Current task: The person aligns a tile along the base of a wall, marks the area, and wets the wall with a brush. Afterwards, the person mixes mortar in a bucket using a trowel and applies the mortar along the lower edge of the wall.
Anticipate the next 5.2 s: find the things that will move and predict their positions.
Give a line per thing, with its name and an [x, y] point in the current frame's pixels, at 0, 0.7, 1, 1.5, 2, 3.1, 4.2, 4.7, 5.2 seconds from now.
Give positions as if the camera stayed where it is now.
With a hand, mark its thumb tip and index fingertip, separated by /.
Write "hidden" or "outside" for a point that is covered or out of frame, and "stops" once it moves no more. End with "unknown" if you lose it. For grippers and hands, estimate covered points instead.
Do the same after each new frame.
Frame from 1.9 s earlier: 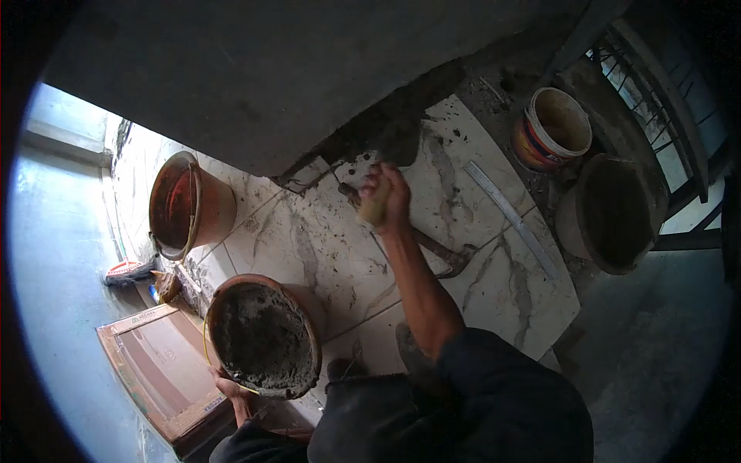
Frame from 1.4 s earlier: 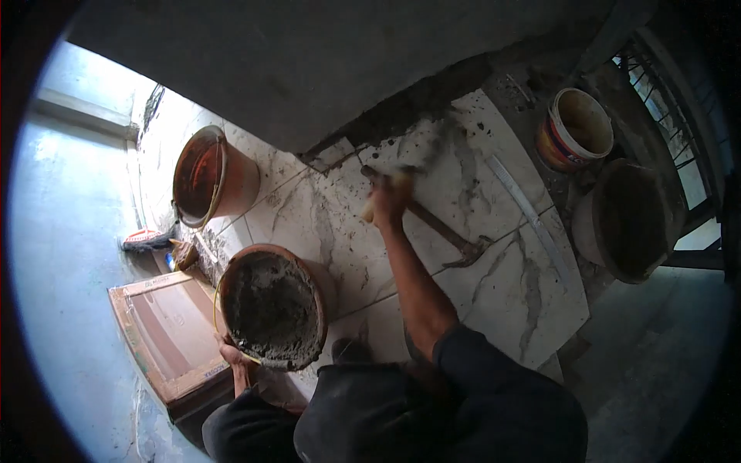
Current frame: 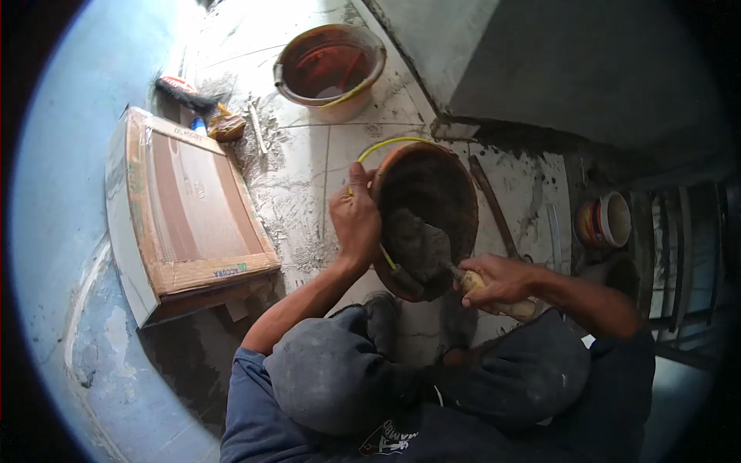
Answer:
wooden-handled masonry trowel: [446, 266] [563, 231] [561, 244] [532, 188] [559, 151] [542, 169] [456, 257] [553, 207] [539, 148]
orange mortar bucket with yellow handle: [424, 221] [354, 222] [340, 224] [348, 227] [352, 228] [384, 216] [426, 218] [371, 215] [345, 229]
left hand: [355, 164]/[381, 175] [264, 206]/[301, 203] [262, 202]/[295, 202] [269, 204]/[302, 202] [274, 202]/[304, 203] [290, 188]/[315, 190] [354, 155]/[373, 167] [284, 174]/[319, 177] [260, 202]/[288, 211]
right hand: [465, 304]/[459, 286] [553, 261]/[544, 243] [527, 205]/[539, 215] [525, 218]/[532, 206] [566, 165]/[569, 156] [564, 200]/[567, 186] [479, 281]/[480, 272] [579, 228]/[577, 211] [565, 164]/[562, 155]

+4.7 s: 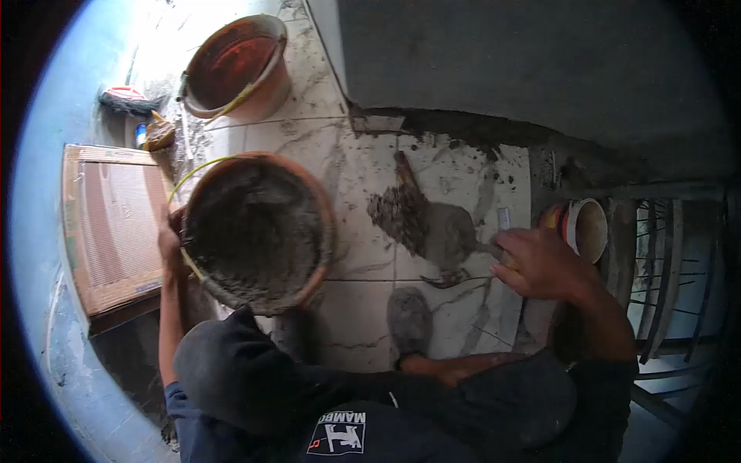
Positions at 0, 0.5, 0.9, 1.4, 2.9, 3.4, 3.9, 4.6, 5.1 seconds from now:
wooden-handled masonry trowel: [463, 240] [478, 146] [481, 149] [473, 127] [463, 140] [464, 142] [460, 133] [489, 132] [423, 180]
orange mortar bucket with yellow handle: [257, 234] [248, 242] [248, 238] [246, 238] [249, 238] [245, 240] [243, 239] [245, 238] [273, 238]
left hand: [167, 204]/[202, 200] [164, 223]/[186, 231] [170, 214]/[198, 215] [171, 213]/[196, 211] [174, 213]/[193, 221] [168, 215]/[181, 230] [168, 217]/[185, 224] [169, 215]/[191, 224] [170, 203]/[198, 206]
right hand: [498, 274]/[501, 247] [512, 168]/[511, 155] [497, 175]/[498, 162] [486, 142]/[495, 137] [475, 162]/[485, 160] [471, 164]/[479, 162] [472, 150]/[481, 146] [502, 146]/[511, 144] [469, 228]/[467, 204]

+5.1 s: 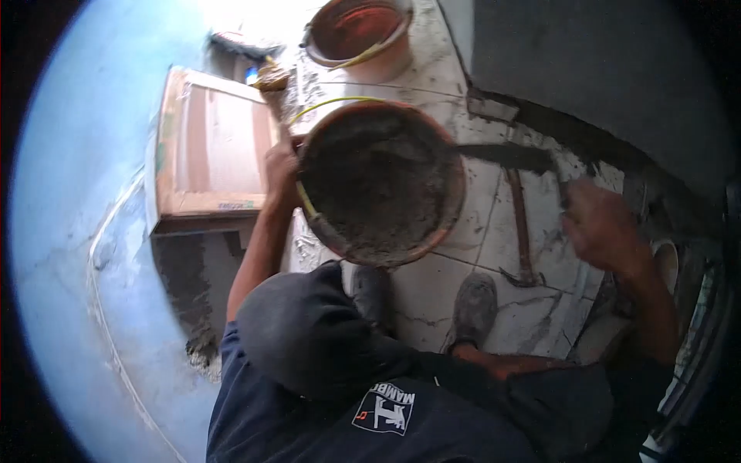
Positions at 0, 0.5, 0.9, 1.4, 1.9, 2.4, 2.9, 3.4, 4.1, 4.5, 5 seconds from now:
wooden-handled masonry trowel: [535, 162] [425, 207] [426, 242] [577, 267] [584, 161] [566, 140] [593, 147] [563, 154] [578, 174] [586, 149] [584, 138]
orange mortar bucket with yellow handle: [381, 183] [389, 192] [389, 199] [362, 184] [350, 187] stops
left hand: [288, 124]/[313, 137] [301, 126]/[335, 142] [304, 142]/[342, 155] [273, 144]/[309, 148] [274, 152]/[305, 152] [273, 151]/[299, 157] [277, 152]/[304, 157] [277, 151]/[307, 155] [274, 153]/[298, 157] stops
right hand: [566, 218]/[568, 195] [447, 243]/[454, 238] [461, 277]/[462, 264] [611, 290]/[612, 265] [600, 199]/[600, 178] [574, 162]/[583, 156] [600, 170]/[606, 160] [559, 183]/[570, 180] [578, 203]/[587, 197] [593, 173]/[600, 168] [588, 168]/[593, 159]

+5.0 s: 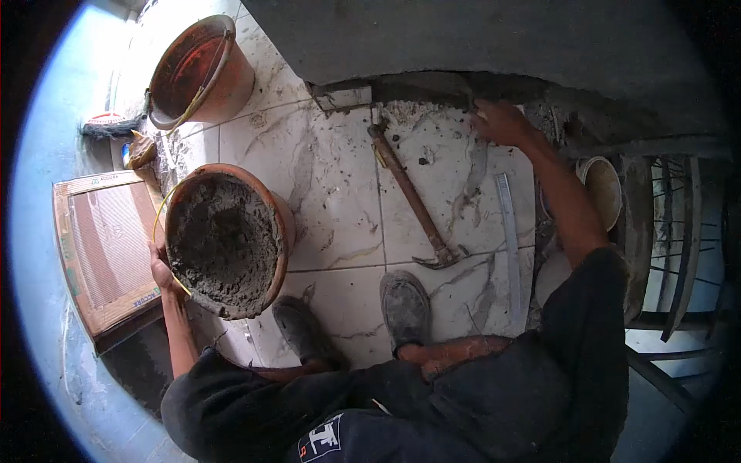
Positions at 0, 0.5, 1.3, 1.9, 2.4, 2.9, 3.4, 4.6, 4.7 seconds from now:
wooden-handled masonry trowel: [456, 87] [456, 115] [444, 99] [489, 110] [475, 106] [470, 121] [492, 123] [515, 94] [523, 93]
right hand: [470, 118]/[475, 105] [471, 149]/[478, 132] [457, 129]/[466, 117] [504, 137]/[507, 125] [487, 135]/[489, 119] [480, 158]/[488, 151] [500, 157]/[503, 163] [531, 114]/[528, 99] [538, 112]/[536, 95]

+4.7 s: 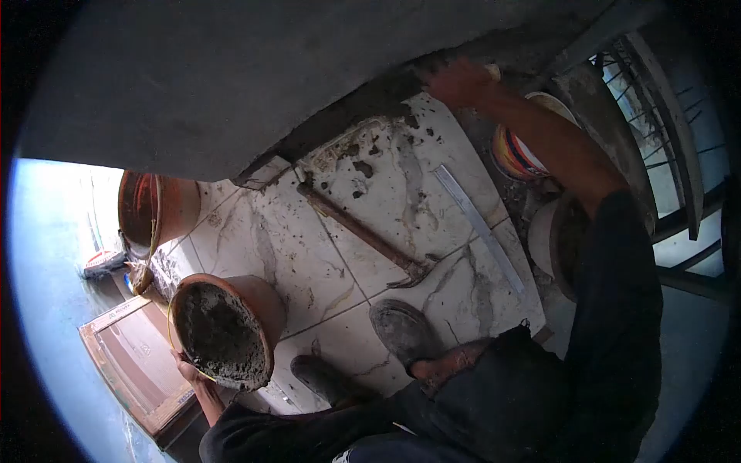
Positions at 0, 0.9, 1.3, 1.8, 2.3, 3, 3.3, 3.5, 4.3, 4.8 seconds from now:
wooden-handled masonry trowel: [411, 81] [426, 79] [419, 117] [427, 109] [391, 117] [353, 179] [366, 158] [398, 131] [348, 135] [344, 134]
left hand: [173, 346]/[186, 335] [172, 347]/[190, 336] [172, 347]/[190, 334] [172, 347]/[187, 335] [170, 344]/[184, 337] [171, 347]/[187, 339] [170, 346]/[187, 345] [171, 346]/[186, 351] [171, 348]/[190, 341] [171, 345]/[186, 346]
right hand: [434, 90]/[426, 74] [446, 101]/[450, 86] [442, 141]/[449, 132] [440, 138]/[447, 141] [389, 116]/[373, 131] [350, 216]/[355, 218] [398, 186]/[397, 175] [422, 167]/[421, 158] [310, 137]/[323, 135] [309, 144]/[312, 144]

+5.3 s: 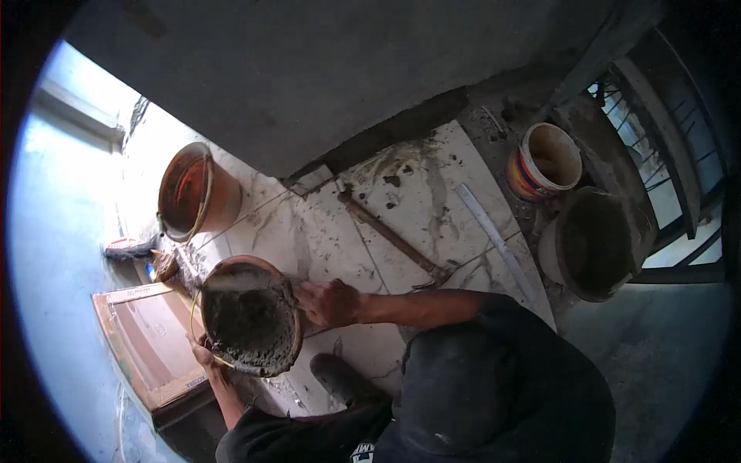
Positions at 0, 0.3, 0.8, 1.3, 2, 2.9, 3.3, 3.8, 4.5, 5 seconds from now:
wooden-handled masonry trowel: [266, 281] [373, 200] [383, 183] [405, 144] [267, 281] [374, 171] [378, 173] [380, 153] [402, 146] [388, 155]
left hand: [186, 331]/[211, 328] [176, 380]/[186, 369] unknown
right hand: [307, 313]/[298, 292] [376, 258]/[381, 248] [351, 172]/[351, 176] [380, 139]/[376, 142] [297, 320]/[289, 302] [401, 199]/[397, 191] [398, 201]/[398, 199] [406, 168]/[403, 162] [435, 171]/[426, 163] [420, 182]/[411, 167]

